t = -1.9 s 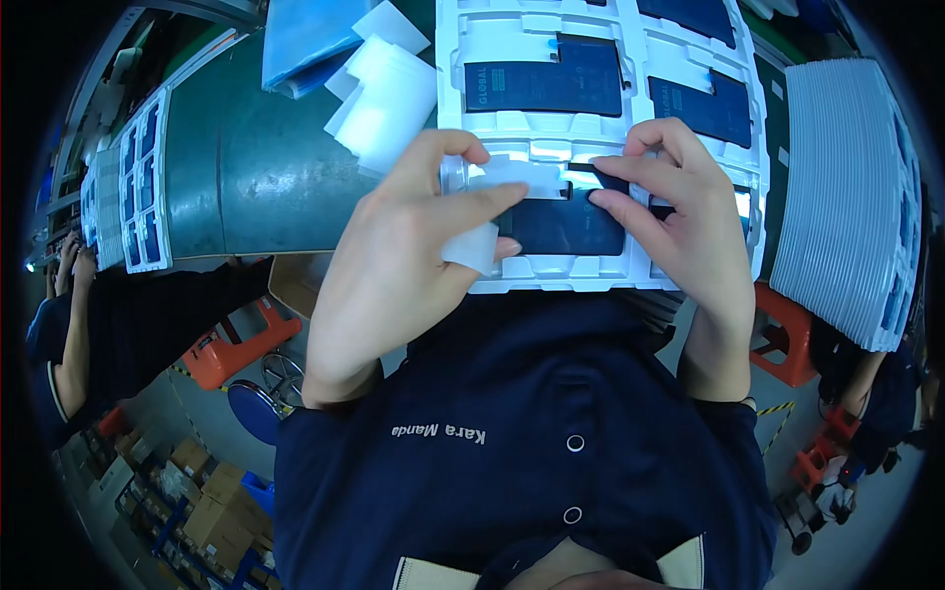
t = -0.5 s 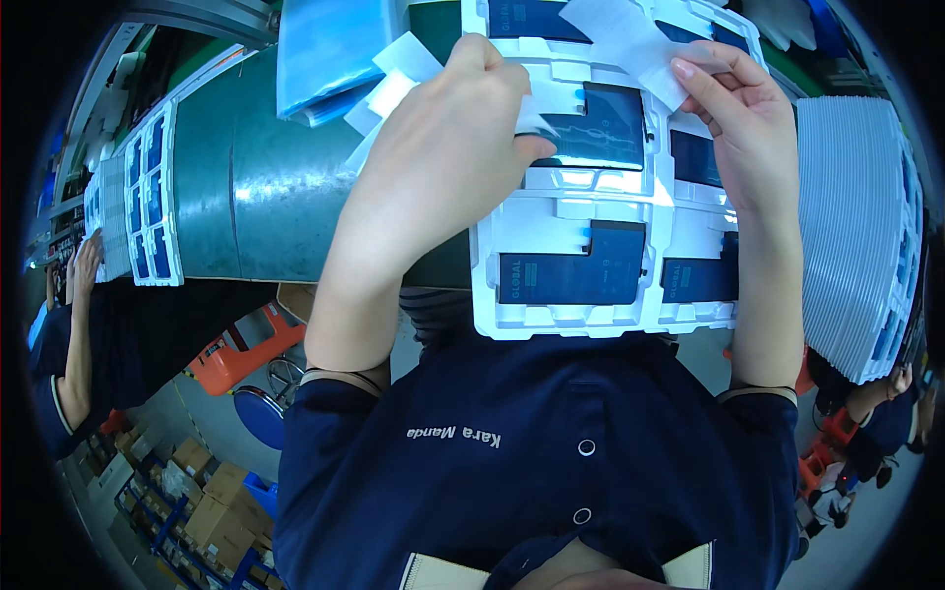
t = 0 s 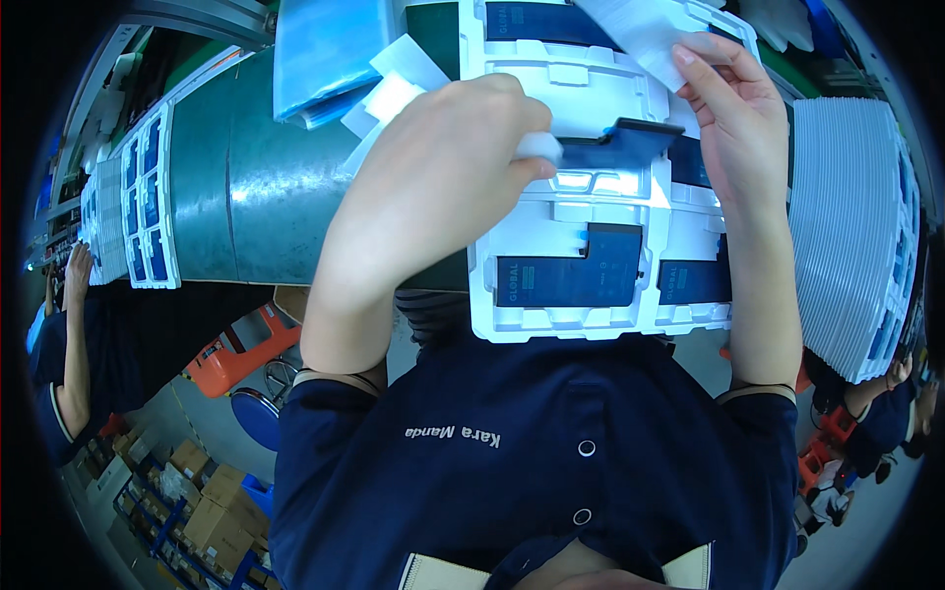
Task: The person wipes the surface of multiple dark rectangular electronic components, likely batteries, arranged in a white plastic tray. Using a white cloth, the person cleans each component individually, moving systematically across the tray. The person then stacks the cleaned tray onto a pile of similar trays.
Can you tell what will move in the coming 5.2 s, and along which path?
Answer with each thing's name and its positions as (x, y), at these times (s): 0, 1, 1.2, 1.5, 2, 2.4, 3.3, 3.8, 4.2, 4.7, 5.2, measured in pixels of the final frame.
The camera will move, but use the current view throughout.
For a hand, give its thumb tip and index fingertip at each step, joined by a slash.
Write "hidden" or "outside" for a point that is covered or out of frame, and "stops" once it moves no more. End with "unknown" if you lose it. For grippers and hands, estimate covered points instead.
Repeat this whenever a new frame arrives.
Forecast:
stack of white foam sheets: (539, 147) (517, 134) (512, 127) (500, 60) outside (525, 5) outside (511, 3) (530, 10) (463, 39) (479, 47)
dark L-shaped battery: (608, 150) (592, 148) (590, 143) stops
dark L-shaped battery: (540, 22) (540, 22) (540, 22) (540, 22) (540, 22) (540, 22) (540, 22) (579, 21) (585, 20) (552, 107) (560, 119)
white foam sheet: (644, 28) (572, 107) hidden hidden hidden hidden hidden hidden hidden hidden hidden
white foam sheet: hidden hidden hidden hidden outside outside outside outside outside (564, 11) (570, 16)
left hand: (526, 166)/(526, 133) (538, 162)/(539, 120) (536, 136)/(544, 89) outside outside outside outside (524, 39)/(500, 6) (525, 42)/(511, 0) (474, 99)/(485, 74) (490, 109)/(501, 80)
right hand: (686, 61)/(680, 41) (637, 112)/(620, 69) (616, 109)/(609, 74) (663, 32)/(641, 19) outside outside outside outside outside (606, 16)/(601, 3) (615, 19)/(606, 8)

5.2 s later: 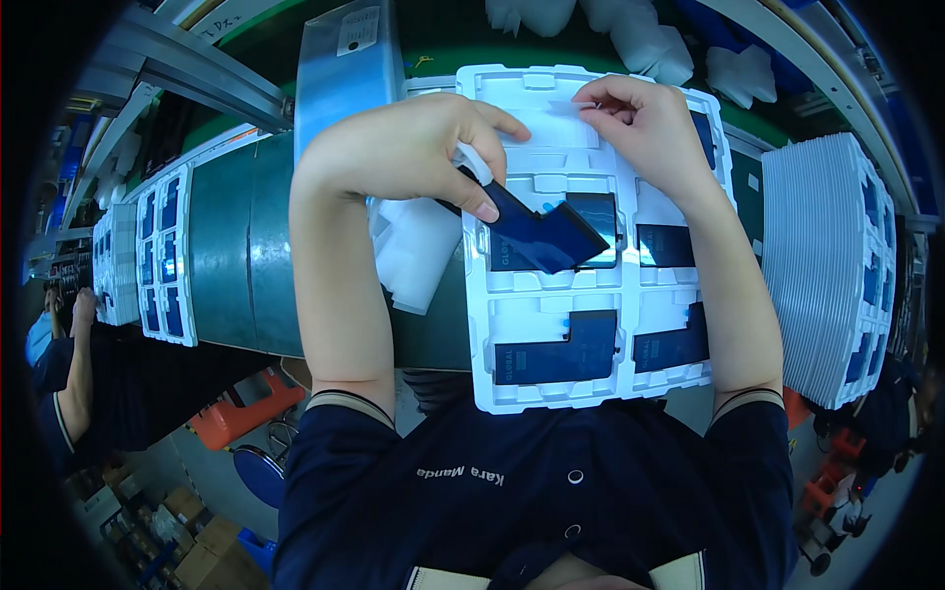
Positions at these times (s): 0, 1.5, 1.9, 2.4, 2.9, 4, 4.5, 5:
stack of white foam sheets: (472, 162) (576, 109) (569, 98) (577, 82) (636, 115) (621, 171) (627, 127) (675, 172)
dark L-shaped battery: (540, 233) hidden hidden (558, 131) stops
dark L-shaped battery: (704, 140) (704, 140) (704, 140) (704, 140) (701, 147) (691, 227) (690, 144) (679, 144)
white foam sheet: hidden hidden hidden (621, 53) (701, 68) (655, 127) hidden hidden
left hand: (484, 219)/(492, 192) (618, 89)/outside (581, 55)/(566, 9) (554, 11)/(562, 12) (645, 125)/(625, 103) (641, 207)/(630, 192) (640, 139)/(632, 115) (702, 100)/(687, 89)
right hand: (589, 115)/(582, 105) (650, 76)/(596, 62) (617, 92)/(587, 77) (640, 71)/(633, 73) (739, 85)/(737, 77) (683, 128)/(688, 104) (692, 125)/(687, 99) (704, 184)/(701, 156)

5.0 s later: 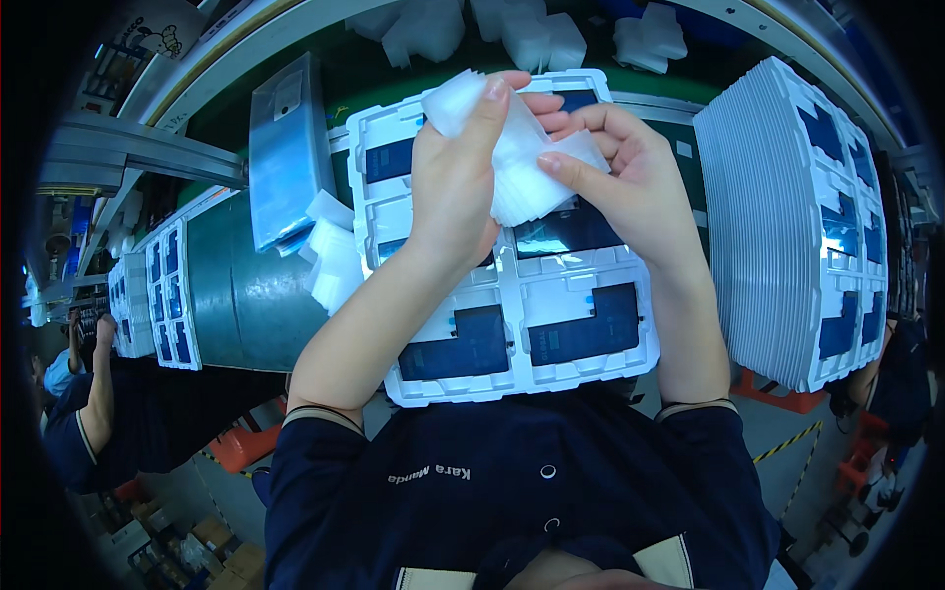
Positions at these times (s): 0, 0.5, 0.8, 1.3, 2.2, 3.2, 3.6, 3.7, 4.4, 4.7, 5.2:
stack of white foam sheets: (514, 159) (500, 165) (534, 217) (519, 319) (532, 234) (541, 341) (573, 377) (557, 408) (536, 400) (555, 349) (526, 359)
dark L-shaped battery: (563, 232) (563, 232) (585, 220) (584, 335) (582, 224) (571, 224) stops
dark L-shaped battery: (588, 335) (588, 335) (588, 335) (588, 335) (588, 335) (588, 335) (612, 351) (605, 376) (590, 398) (604, 332) (592, 328)
white plastic battery tray: (849, 224) (849, 224) (849, 224) (849, 224) (849, 224) (849, 224) (849, 224) (849, 224) (849, 224) (849, 224) (850, 248)
white foam sheet: (576, 153) (586, 129) (609, 129) (563, 214) hidden hidden hidden hidden hidden hidden hidden
white foam sheet: hidden hidden hidden hidden hidden (623, 271) (651, 272) (610, 305) (584, 337) hidden hidden
left hand: (501, 81)/(519, 73) (534, 182)/(527, 170) (545, 247)/(526, 223) (534, 333)/(523, 317) (543, 246)/(538, 211) (547, 339)/(544, 304) (534, 376)/(553, 357) (518, 403)/(539, 396) (528, 399)/(537, 394) (552, 353)/(552, 336) (541, 356)/(547, 329)
right hand: (548, 161)/(556, 134) (611, 156)/(602, 130) (655, 148)/(651, 131) (603, 206)/(602, 185) (612, 204)/(626, 170) (655, 308)/(663, 287) (678, 291)/(688, 265) (645, 306)/(649, 282) (645, 301)/(652, 268) (758, 399)/(771, 376) (876, 421)/(872, 382)

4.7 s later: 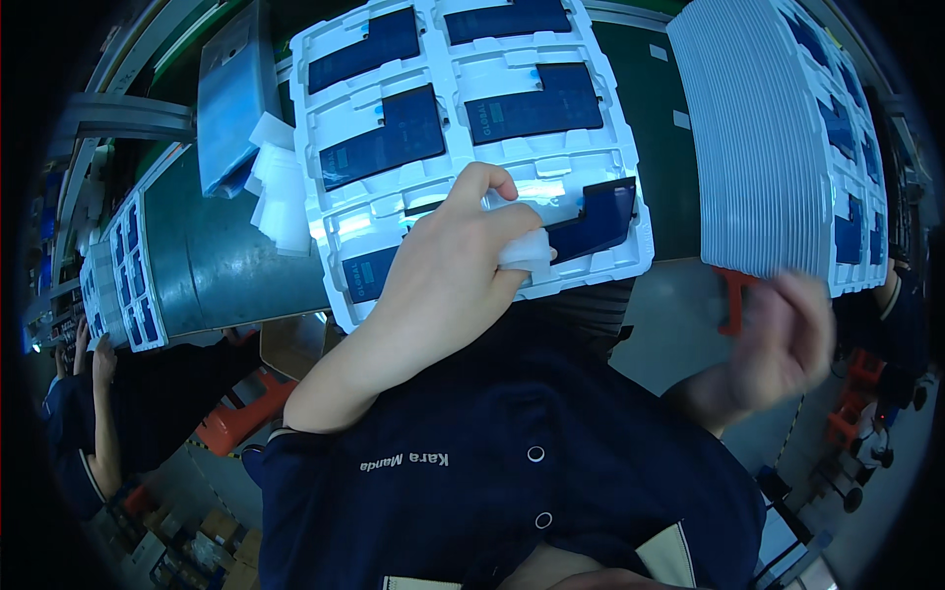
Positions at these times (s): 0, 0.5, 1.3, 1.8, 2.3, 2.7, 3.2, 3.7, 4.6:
stack of white foam sheets: (527, 252) (492, 262) (484, 271) (398, 274) (236, 258) (257, 244) (328, 238) (337, 237) (249, 322)
white plastic battery tray: (848, 127) (843, 167) (853, 174) (865, 118) (843, 91) (602, 86) (460, 125) stops
dark L-shaped battery: (848, 236) (848, 236) (848, 236) (778, 223) (665, 213) (551, 213) (413, 262) stops
dark L-shaped battery: (836, 127) (836, 127) (836, 127) (758, 80) (613, 37) (459, 38) (356, 153) stops
dark L-shaped battery: (805, 38) hidden hidden hidden hidden outside (351, 56) stops
left hand: (524, 258)/(522, 238) (511, 258)/(513, 223) (510, 273)/(518, 236) (425, 263)/(425, 230) (260, 233)/(256, 217) (278, 226)/(272, 202) (343, 227)/(310, 180) (347, 224)/(318, 178) (218, 291)/(223, 213)
right hand: (778, 297)/(789, 268) (894, 342)/(881, 304) (909, 349)/(895, 321) (914, 306)/(901, 257) (896, 282)/(898, 219) (668, 267)/(607, 196) (516, 294)/(472, 301) (549, 259)/(552, 217) (484, 254)/(485, 156)

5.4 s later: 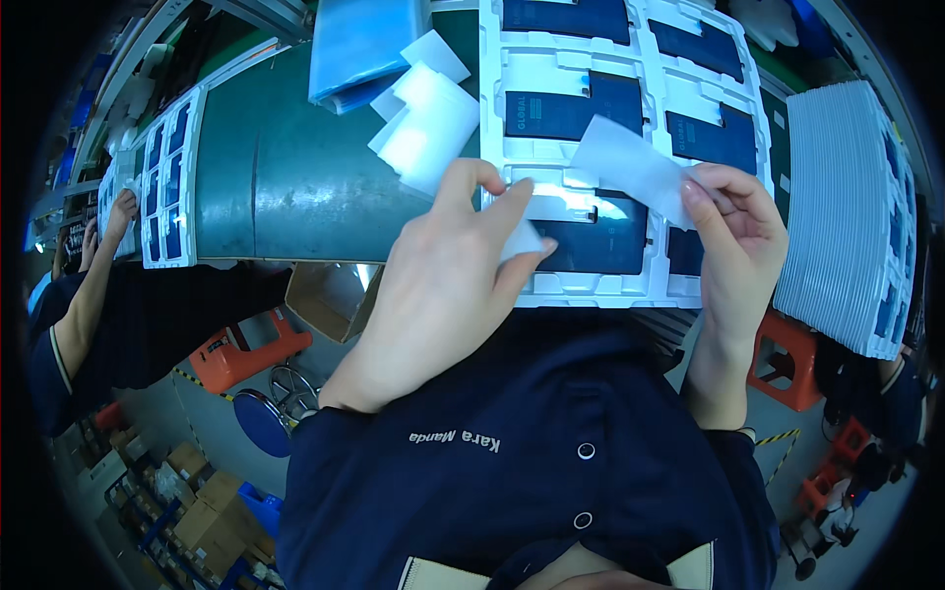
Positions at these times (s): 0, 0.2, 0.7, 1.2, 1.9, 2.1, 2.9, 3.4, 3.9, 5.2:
stack of white foam sheets: (521, 239) (534, 245) (503, 351) (509, 252) (529, 218) (495, 174) (534, 68) (517, 67) (508, 121) (498, 177)
dark L-shaped battery: (591, 243) (588, 235) (589, 358) (594, 253) (587, 243) stops
dark L-shaped battery: (573, 114) (573, 114) (573, 114) (573, 114) (573, 114) (573, 114) (573, 114) (573, 114) (587, 116) (596, 214)
white foam sheet: (638, 168) (656, 147) (565, 240) (567, 218) hidden hidden hidden hidden hidden hidden
white foam sheet: hidden hidden hidden hidden hidden hidden hidden (587, 62) (613, 58) (580, 118)
left hand: (538, 241)/(538, 205) (538, 267)/(528, 231) (514, 347)/(502, 329) (534, 270)/(529, 246) (543, 261)/(541, 189) (537, 182)/(534, 142) (514, 17)/outside (453, 22)/(508, 9) (527, 119)/(513, 90) (533, 212)/(526, 191)
right hand: (691, 199)/(697, 171) (702, 189)/(712, 165) (620, 241)/(619, 226) (650, 241)/(654, 198) (609, 269)/(632, 203) (619, 245)/(646, 174) (591, 59)/(563, 46) (625, 66)/(615, 54) (667, 63)/(668, 56) (629, 115)/(623, 107)

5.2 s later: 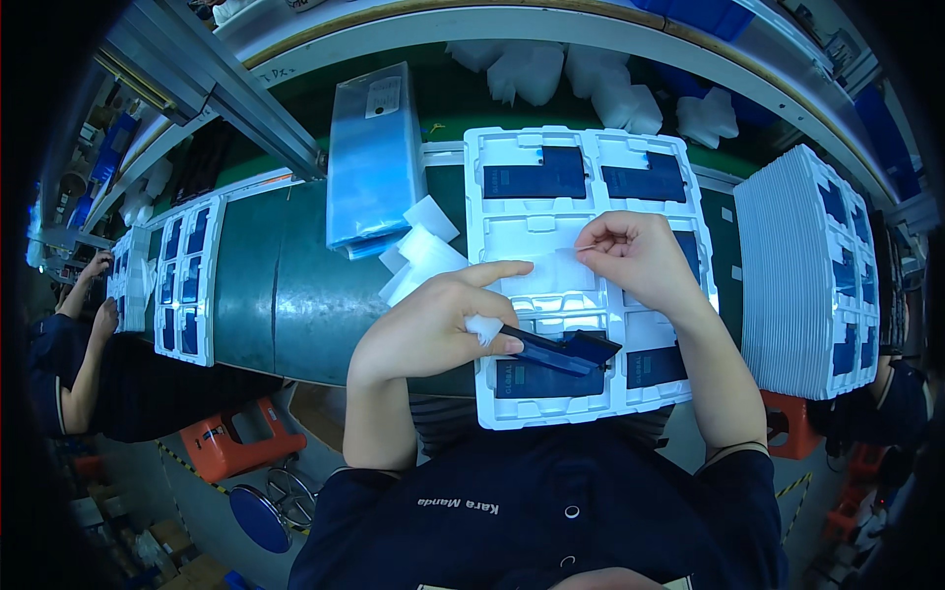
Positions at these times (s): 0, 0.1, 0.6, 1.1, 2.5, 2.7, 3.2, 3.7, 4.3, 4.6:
stack of white foam sheets: (484, 327) (485, 324) (485, 267) (457, 243) (474, 177) (456, 225) (467, 218) (478, 154) (493, 138) (546, 137)
dark L-shaped battery: (561, 351) (562, 349) (558, 276) (556, 267) stops
dark L-shaped battery: (539, 178) (539, 178) (539, 178) (539, 178) (532, 194) (512, 269) (522, 260) (535, 176) (549, 180) hidden
white foam sheet: hidden hidden hidden hidden (548, 142) (538, 167) (533, 174) hidden hidden hidden
left hand: (513, 354)/(507, 336) (513, 351)/(507, 334) (518, 282)/(508, 267) (475, 177)/(490, 151) (491, 206)/(481, 193) (468, 248)/(470, 235) (475, 246)/(478, 232) (504, 177)/(496, 170) (500, 96)/(524, 91) (532, 90)/(562, 89)
right hand: (587, 258)/(582, 251) (587, 261)/(581, 253) (595, 236)/(587, 214) (569, 231)/(569, 211) (574, 141)/(575, 133) (563, 164)/(566, 152) (558, 171)/(559, 156) (576, 133)/(572, 125) (564, 145)/(565, 116) (595, 141)/(585, 138)

